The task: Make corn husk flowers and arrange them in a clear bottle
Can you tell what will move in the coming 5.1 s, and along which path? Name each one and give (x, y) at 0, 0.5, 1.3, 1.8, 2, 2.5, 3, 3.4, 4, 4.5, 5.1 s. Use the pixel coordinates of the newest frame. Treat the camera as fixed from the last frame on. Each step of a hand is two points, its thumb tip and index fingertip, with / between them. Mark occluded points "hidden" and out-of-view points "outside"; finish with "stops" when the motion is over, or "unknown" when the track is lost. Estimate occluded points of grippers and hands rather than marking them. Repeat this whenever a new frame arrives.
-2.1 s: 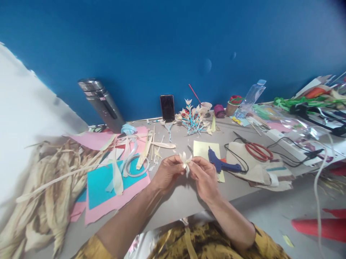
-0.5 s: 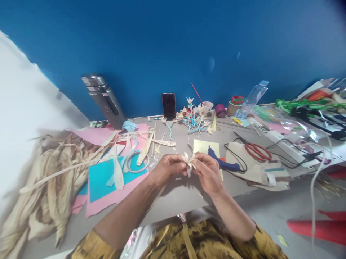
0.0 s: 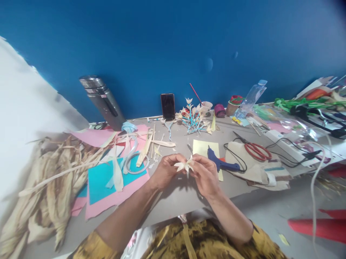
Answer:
small corn husk flower: (185, 165) (180, 157) (183, 161) (189, 158) (187, 159) (191, 158) (184, 158) (181, 157) (185, 161) (187, 162) (190, 163)
left hand: (189, 168)/(186, 168) (183, 160)/(181, 160) (186, 162)/(182, 160) (187, 165)/(181, 162) (189, 166)/(181, 163) (187, 163)/(181, 162) (185, 161)/(181, 162) (184, 160)/(180, 156) (188, 164)/(186, 162) (187, 163)/(185, 164) (189, 164)/(186, 167)
right hand: (189, 162)/(189, 166) (191, 164)/(188, 166) (192, 179)/(189, 180) (188, 163)/(188, 165) (188, 163)/(189, 167) (190, 159)/(191, 163) (188, 160)/(187, 165) (188, 160)/(186, 165) (186, 162)/(187, 167) (187, 164)/(187, 165) (194, 161)/(193, 156)

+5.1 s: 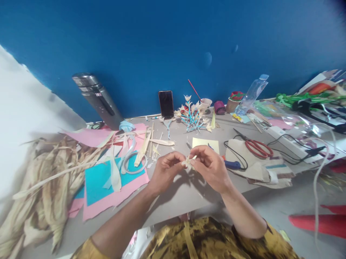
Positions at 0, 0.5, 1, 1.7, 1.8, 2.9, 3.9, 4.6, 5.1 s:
small corn husk flower: (188, 163) (184, 162) (183, 160) (184, 169) (184, 169) (183, 160) (181, 158) (178, 153) (170, 148)
left hand: (187, 163)/(184, 166) (185, 164)/(182, 163) (184, 163)/(183, 161) (185, 171)/(183, 168) (185, 172)/(184, 166) (185, 163)/(183, 164) (182, 161)/(178, 161) (179, 158)/(173, 156) (173, 151)/(167, 151)
right hand: (192, 160)/(192, 154) (183, 165)/(186, 166) (181, 162)/(183, 164) (183, 169)/(185, 172) (183, 170)/(185, 173) (191, 161)/(187, 164) (188, 164)/(187, 166) (197, 179)/(196, 184) (203, 184)/(201, 188)

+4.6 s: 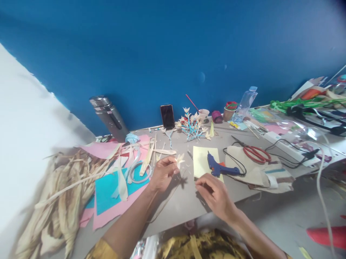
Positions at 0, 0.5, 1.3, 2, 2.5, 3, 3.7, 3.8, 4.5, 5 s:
small corn husk flower: (179, 160) (172, 156) (172, 156) (173, 157) (182, 160) (185, 165) (184, 162) stops
left hand: (180, 165)/(175, 164) (175, 159)/(170, 160) (176, 160)/(170, 162) (177, 162)/(172, 161) (179, 164)/(177, 166) (178, 166)/(182, 170) (179, 165)/(182, 166) (180, 165)/(181, 165) (177, 163)/(177, 162) (178, 163)/(179, 163)
right hand: (198, 185)/(197, 189) (205, 190)/(203, 194) stops

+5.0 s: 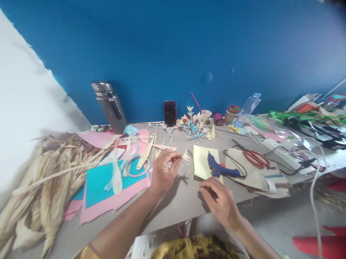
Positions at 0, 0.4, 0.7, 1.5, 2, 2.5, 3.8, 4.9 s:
small corn husk flower: (185, 156) (186, 156) (180, 152) (189, 162) (197, 174) (196, 177) (193, 169) (181, 151)
left hand: (180, 158)/(182, 158) (181, 159)/(181, 161) (180, 156)/(177, 157) (189, 167)/(184, 166) (197, 182)/(192, 178) (195, 181)/(192, 179) (191, 174)/(188, 173) (181, 156)/(177, 158)
right hand: (204, 187)/(201, 191) (202, 177)/(200, 179) (207, 189)/(206, 192) (206, 159)/(201, 166) (195, 169)/(197, 174) (195, 170)/(196, 176) (193, 165)/(196, 173) (193, 196)/(192, 204)

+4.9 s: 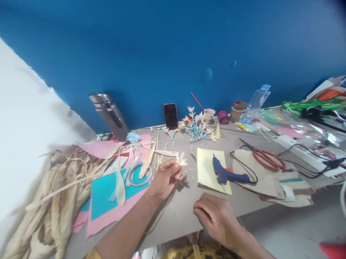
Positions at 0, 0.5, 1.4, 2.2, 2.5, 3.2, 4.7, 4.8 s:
small corn husk flower: (181, 160) (183, 166) (67, 157) (108, 185) (123, 181) (163, 174) (161, 164) (162, 163)
white tape roll: (139, 174) (139, 174) (139, 174) (139, 182) (142, 187) (166, 176) (176, 176) (177, 176)
left hand: (181, 166)/(178, 168) (184, 171)/(178, 171) (83, 158)/(72, 169) (117, 188)/(112, 193) (126, 187)/(123, 193) (161, 179)/(158, 181) (169, 169)/(160, 177) (169, 169)/(159, 176)
right hand: (197, 207)/(198, 215) (198, 207)/(197, 214) (184, 203)/(185, 211) (151, 192)/(149, 197) (154, 195)/(149, 200) (172, 175)/(172, 176) (258, 154)/(257, 155) (258, 152)/(259, 154)

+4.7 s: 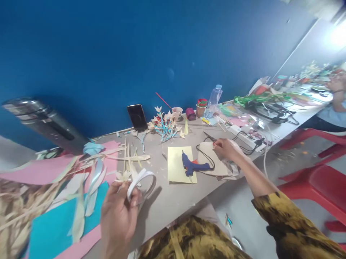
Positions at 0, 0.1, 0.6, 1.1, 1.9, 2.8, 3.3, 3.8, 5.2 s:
small corn husk flower: (123, 178) (124, 176) (117, 176) (107, 181) (104, 185) (122, 174) (128, 173) (132, 174) (144, 185)
white tape roll: (142, 186) (143, 185) (137, 185) (126, 192) (120, 200) (136, 183) (140, 184) (142, 185) (141, 173)
black-handled scissors: (164, 156) (164, 156) (164, 156) (164, 156) (169, 173) (176, 184) (170, 187) stops
yellow paper sheet: (179, 164) (179, 164) (179, 164) (179, 164) (180, 156) stops
left hand: (133, 181)/(123, 191) (132, 182)/(123, 190) (126, 180)/(115, 187) (115, 186)/(107, 194) (111, 191)/(103, 197) (122, 179)/(119, 184) (126, 181)/(123, 184) (127, 183)/(127, 184) (145, 190)/(140, 193)
right hand: (215, 145)/(215, 146) (215, 144)/(217, 144) (216, 145)/(217, 144) (179, 199)/(180, 206) (173, 178)/(174, 177) (178, 203)/(177, 196) (172, 204)/(180, 195) (172, 197)/(183, 199) (181, 189)/(184, 188)

